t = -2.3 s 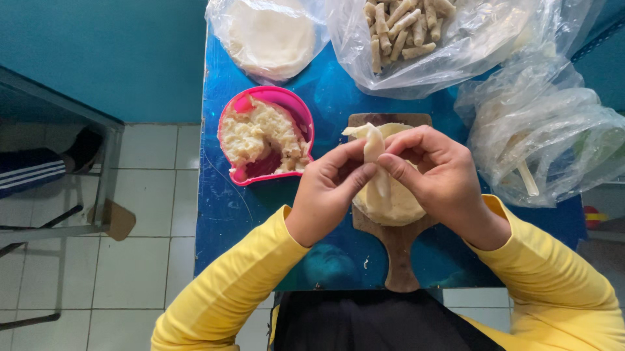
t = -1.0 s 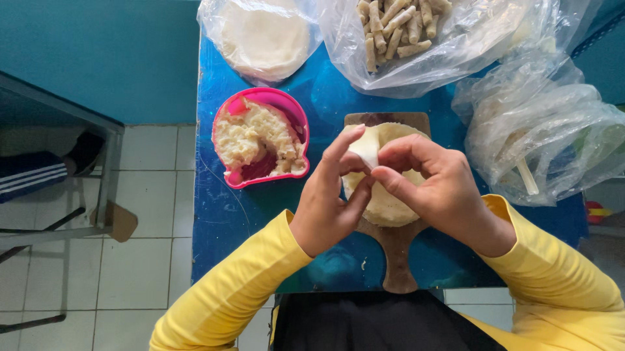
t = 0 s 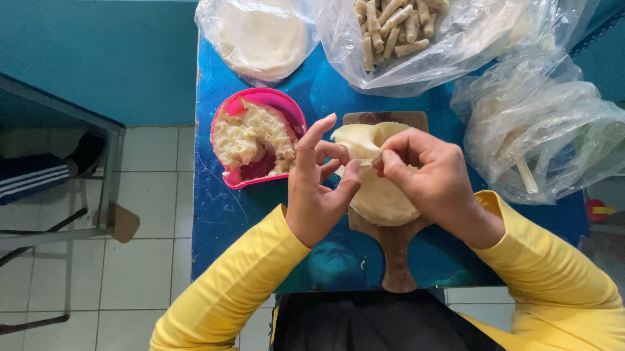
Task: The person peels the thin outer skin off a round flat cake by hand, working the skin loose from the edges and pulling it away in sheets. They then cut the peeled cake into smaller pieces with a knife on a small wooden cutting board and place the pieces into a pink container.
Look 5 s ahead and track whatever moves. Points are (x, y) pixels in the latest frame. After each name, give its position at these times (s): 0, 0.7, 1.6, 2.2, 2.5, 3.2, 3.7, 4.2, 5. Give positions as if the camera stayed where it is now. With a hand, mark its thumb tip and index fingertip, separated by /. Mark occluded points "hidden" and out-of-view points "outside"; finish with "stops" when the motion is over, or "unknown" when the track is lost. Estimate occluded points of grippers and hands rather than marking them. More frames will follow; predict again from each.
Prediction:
thin round pastry sheet: (361, 148) (361, 152) (364, 148) (358, 207) (343, 226) (342, 250) (341, 243) (359, 247) (349, 249)
left hand: (357, 168)/(331, 116) (364, 183)/(367, 141) (367, 164)/(352, 150) (339, 218)/(340, 209) (346, 251)/(346, 233) (323, 256)/(331, 225) (323, 238)/(339, 220) (372, 287)/(355, 224) (360, 254)/(344, 231)
right hand: (384, 157)/(382, 155) (370, 172)/(372, 162) (381, 162)/(382, 144) (394, 206)/(386, 201) (357, 240)/(362, 205) (352, 243)/(334, 235) (365, 229)/(341, 222) (374, 245)/(357, 232) (363, 244)/(360, 235)

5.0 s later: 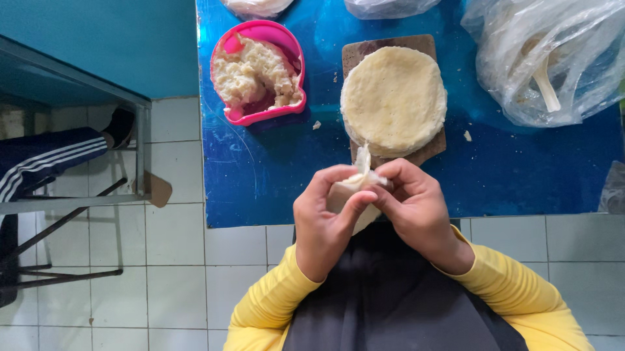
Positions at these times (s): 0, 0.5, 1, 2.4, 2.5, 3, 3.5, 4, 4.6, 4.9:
thin round pastry sheet: (358, 191) (355, 189) (336, 189) (360, 190) (363, 192) (329, 182) (287, 191) (227, 188) (271, 171) (397, 130)
torn translucent skin piece: hidden hidden (372, 191) (384, 178) (386, 177) (378, 177) (393, 188) (473, 34) hidden hidden
left hand: (367, 193)/(352, 173) (342, 173)/(342, 168) (278, 171)/(296, 174) (357, 186)/(353, 169) (362, 178)/(362, 176) (312, 165)/(323, 175) (244, 171)/(266, 172) (197, 198)/(217, 175) (242, 173)/(266, 148) (352, 116)/(373, 103)
right hand: (373, 188)/(370, 179) (375, 176)/(359, 173) (405, 171)/(386, 174) (392, 166)/(385, 170) (393, 170)/(384, 167) (409, 153)/(387, 157) (450, 150)/(427, 157) (499, 73)/(487, 58) (383, 183)/(376, 132) (442, 101)/(408, 102)

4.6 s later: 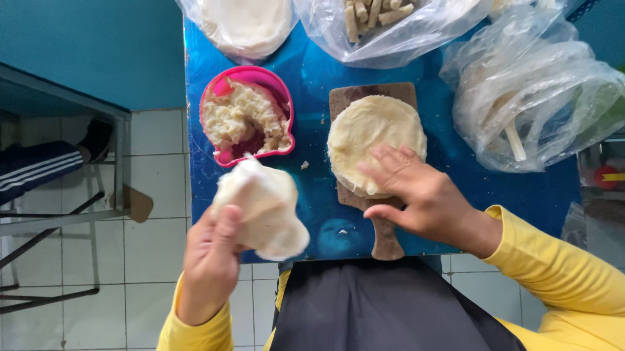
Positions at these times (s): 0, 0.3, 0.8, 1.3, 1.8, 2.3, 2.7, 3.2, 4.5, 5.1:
thin round pastry sheet: (260, 210) (381, 173) (372, 147) (377, 144) (377, 144) (377, 144) (377, 144) (377, 144) hidden hidden
kitchen knife: hidden hidden hidden hidden hidden hidden (623, 111) (443, 137) (431, 142) (381, 155)
left hand: (230, 210)/(254, 182) (339, 153)/(358, 138) (338, 164)/(336, 131) (333, 166)/(326, 134) (354, 160)/(347, 132) (338, 142)/(329, 131) (370, 177)/(362, 139) (359, 152)/(352, 121) (355, 153)/(335, 135) (364, 188)/(353, 148)
right hand: (368, 214)/(362, 166) (422, 142)/(391, 137) (382, 141)/(388, 109) (469, 109)/(482, 102) (512, 87)/(504, 74) (516, 136)/(529, 121) (607, 148)/(596, 151) (447, 176)/(449, 170) (441, 180)/(445, 165) (398, 189)/(394, 153)

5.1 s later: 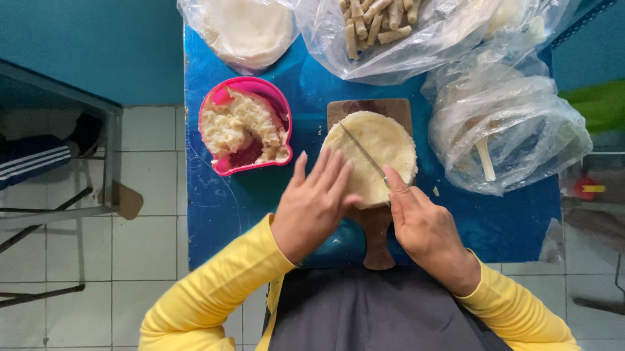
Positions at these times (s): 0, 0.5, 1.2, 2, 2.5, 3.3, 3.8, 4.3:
kitchen knife: (374, 165) (376, 169) (377, 175) (375, 175) (378, 184) (395, 191) (433, 241) (403, 168)
left hand: (357, 197)/(347, 156) (342, 171)/(360, 149) (340, 166)/(362, 148) (348, 144)/(353, 142) (339, 143)/(356, 136) (352, 128)/(358, 128) (347, 131)/(372, 116) (331, 155)/(307, 123)
right hand: (390, 198)/(387, 163) (390, 199)/(388, 166) (397, 210)/(389, 174) (391, 207)/(387, 172) (398, 222)/(392, 188) (417, 239)/(419, 208) (452, 271)/(452, 243) (414, 209)/(411, 184)

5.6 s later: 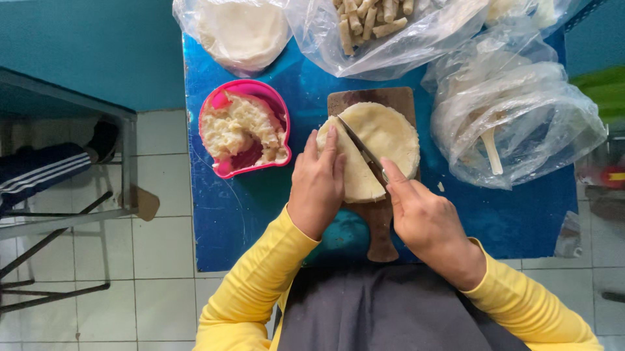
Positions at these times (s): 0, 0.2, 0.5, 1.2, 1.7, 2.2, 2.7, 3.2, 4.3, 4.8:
round flat layered cake: (373, 149) (373, 149) (373, 149) (373, 149) (373, 149) (373, 149) (388, 146) (381, 145) (377, 157) (381, 157)
half-round cake piece: (350, 168) (350, 168) (350, 168) (346, 156) (411, 202) (400, 135) (391, 134) (382, 135) (376, 151) (381, 153)
kitchen knife: (369, 159) (364, 151) (368, 153) (503, 165) (446, 151) (443, 116) (412, 129) (408, 126) (406, 150) (385, 165)
left hand: (338, 158)/(333, 125) (345, 157)/(336, 126) (346, 155)/(334, 124) (356, 161)/(296, 108) (397, 229)/(385, 156) (392, 113)/(402, 53) (378, 117)/(378, 90) (374, 133)/(352, 107) (368, 192)/(345, 143) (362, 178)/(361, 127)
right hand: (390, 191)/(385, 156) (387, 188)/(378, 149) (401, 201)/(384, 159) (455, 208)/(472, 196) (422, 210)/(422, 179) (418, 163)/(443, 135) (406, 161)/(429, 141) (398, 159)/(420, 143) (423, 197)/(429, 166) (403, 205)/(405, 174)

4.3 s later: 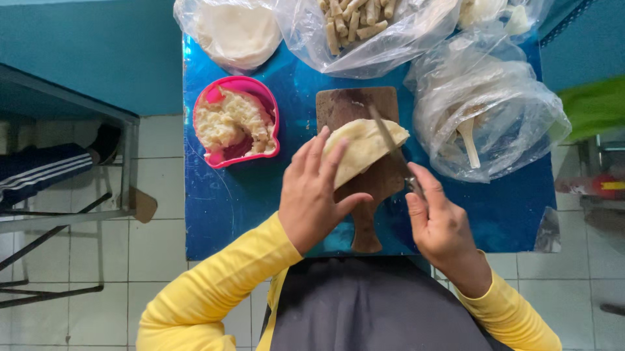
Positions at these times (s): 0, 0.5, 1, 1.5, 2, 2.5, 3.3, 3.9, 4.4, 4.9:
half-round cake piece: (361, 146) (365, 146) (365, 146) (365, 146) (365, 146) (365, 146) (365, 146) (356, 143) (353, 146) (337, 154)
kitchen knife: (394, 150) (374, 164) (382, 174) (376, 169) (381, 176) (365, 155) (407, 201) (388, 157) (391, 160) (366, 170)
left hand: (357, 190)/(334, 141) (351, 175)/(349, 125) (360, 155)/(368, 151) (350, 174)/(376, 158) (359, 162)/(378, 159) (359, 141)/(366, 141) (346, 138)/(379, 115) (339, 161)/(310, 148) (338, 165)/(321, 148) (327, 164)/(311, 146)
right hand: (410, 196)/(416, 166) (391, 203)/(392, 172) (395, 204)/(403, 193) (380, 185)/(397, 186) (390, 204)/(407, 207) (368, 174)/(386, 175) (418, 235)/(434, 239) (401, 188)/(409, 190) (403, 190)/(411, 195) (386, 206)/(391, 189)

